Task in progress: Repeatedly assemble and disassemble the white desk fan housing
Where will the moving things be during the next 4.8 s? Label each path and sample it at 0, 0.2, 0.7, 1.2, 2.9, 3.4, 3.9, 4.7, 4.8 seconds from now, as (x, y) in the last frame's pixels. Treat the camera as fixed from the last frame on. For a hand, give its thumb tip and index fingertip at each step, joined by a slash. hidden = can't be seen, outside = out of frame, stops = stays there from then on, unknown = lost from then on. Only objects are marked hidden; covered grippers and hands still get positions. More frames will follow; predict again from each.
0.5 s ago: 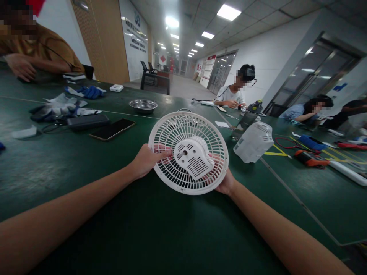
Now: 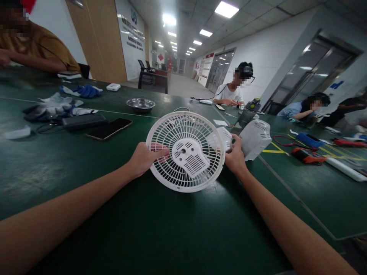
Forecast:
white vented motor cover: hidden hidden hidden hidden hidden (264, 127) (272, 121) (215, 142) (213, 141)
right hand: (217, 149)/(229, 135) (219, 152)/(229, 137) (219, 150)/(227, 138) (248, 142)/(270, 137) (247, 141)/(267, 136) (256, 135)/(271, 130) (259, 135)/(286, 127) (213, 149)/(222, 141) (214, 146)/(218, 141)

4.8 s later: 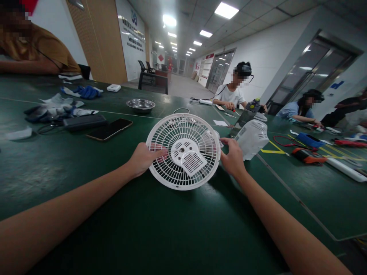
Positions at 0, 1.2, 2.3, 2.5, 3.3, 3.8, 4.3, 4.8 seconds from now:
white round fan grille with motor: (183, 151) (177, 165) (176, 166) (176, 166) (173, 179) stops
white vented motor cover: (213, 142) (213, 142) (212, 140) (210, 138) (188, 154) stops
left hand: (167, 152)/(166, 148) (162, 144)/(167, 145) (163, 146)/(166, 144) (164, 145)/(165, 139) (170, 153)/(174, 149) (177, 168)/(178, 152) stops
right hand: (214, 146)/(217, 141) (195, 167)/(200, 145) (214, 145)/(221, 140) (223, 140)/(214, 141) (196, 171)/(201, 142) (194, 174)/(197, 141) stops

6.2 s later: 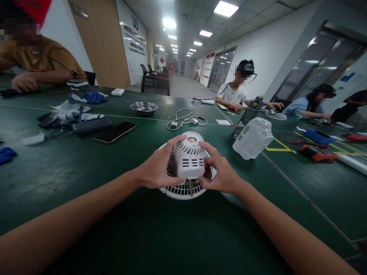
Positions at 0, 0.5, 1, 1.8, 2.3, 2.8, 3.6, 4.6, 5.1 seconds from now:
white round fan grille with motor: (185, 176) (182, 174) (181, 166) (187, 151) (190, 152) (190, 152) (185, 151) stops
white vented motor cover: (189, 156) (191, 155) (194, 148) (199, 147) (201, 149) (225, 138) (226, 145) hidden hidden
stack of white motor covers: (253, 138) (253, 138) (253, 138) (253, 138) (253, 138) (253, 138) (254, 136) (246, 129) (258, 133)
left hand: (182, 180)/(185, 135) (180, 165)/(179, 133) (163, 142)/(164, 140) (168, 147)/(171, 145) (171, 151)/(171, 150) stops
right hand: (199, 180)/(198, 142) (201, 178)/(202, 139) (209, 161)/(209, 136) (211, 152)/(196, 158) (209, 152)/(198, 150) (221, 146)/(233, 132) (245, 144)/(265, 137) (237, 137)/(255, 131) (253, 138)/(271, 133)

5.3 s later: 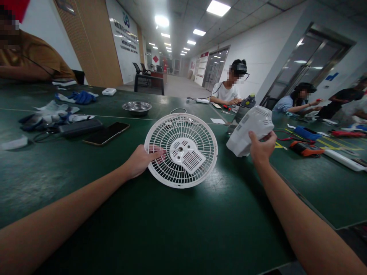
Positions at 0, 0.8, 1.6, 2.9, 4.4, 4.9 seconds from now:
white round fan grille with motor: (181, 150) (181, 151) (182, 150) (176, 166) (174, 168) (174, 170)
white vented motor cover: (258, 123) (245, 119) (206, 139) (206, 139) (208, 137) (190, 140)
stack of white motor covers: (250, 131) (244, 136) stops
left hand: (164, 152)/(165, 152) (164, 152)/(166, 151) (165, 152)/(165, 151) (156, 142)/(162, 148) (162, 147)/(166, 146) (162, 147)/(163, 141)
right hand: (249, 132)/(266, 129) (239, 134)/(259, 122) (213, 146)/(217, 142) (196, 165)/(209, 147) (224, 136)/(211, 144) (199, 158)/(207, 134)

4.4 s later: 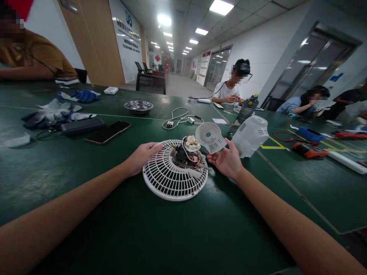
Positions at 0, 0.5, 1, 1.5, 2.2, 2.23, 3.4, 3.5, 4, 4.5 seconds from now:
white round fan grille with motor: (175, 168) (176, 170) (175, 173) (172, 184) (172, 183) (172, 183) (181, 177) (182, 177) (179, 167) (178, 169)
white vented motor cover: (210, 137) (192, 140) (188, 152) (189, 157) (188, 156) (188, 156) (187, 158) (187, 158) (192, 147) (193, 149)
left hand: (164, 147)/(168, 146) (164, 146)/(165, 141) (172, 159)/(176, 145) (177, 173)/(179, 158) (176, 175)/(177, 156) (176, 175)/(177, 155) (181, 185)/(183, 137) (180, 185)/(181, 136) (159, 141)/(161, 137) (160, 143)/(165, 142)
right hand: (226, 137)/(213, 144) (201, 158)/(209, 135) (197, 170)/(202, 139) (194, 175)/(198, 138) (191, 175)/(197, 139) (192, 176)/(198, 139) (197, 181)/(195, 145) (197, 181)/(196, 144) (213, 158)/(206, 136) (197, 172)/(203, 136)

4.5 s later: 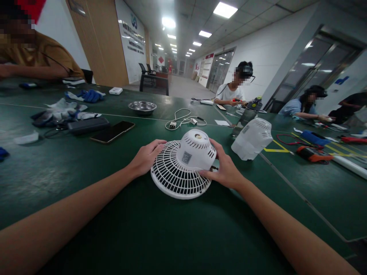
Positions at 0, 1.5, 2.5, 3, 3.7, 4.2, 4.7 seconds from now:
white round fan grille with motor: (181, 170) (188, 153) (181, 148) stops
white vented motor cover: (196, 150) (228, 138) (228, 147) hidden hidden hidden hidden
stack of white motor covers: (252, 139) (252, 139) (252, 135) (249, 130) (246, 131) (259, 134) (258, 135)
left hand: (164, 144)/(168, 143) (172, 154)/(170, 153) (166, 151)/(165, 149) stops
right hand: (200, 174)/(207, 138) (226, 145)/(237, 138) (239, 146)/(258, 142) (238, 138)/(258, 133) (238, 139)/(257, 134) (252, 140)/(271, 137) (261, 135)/(279, 130)

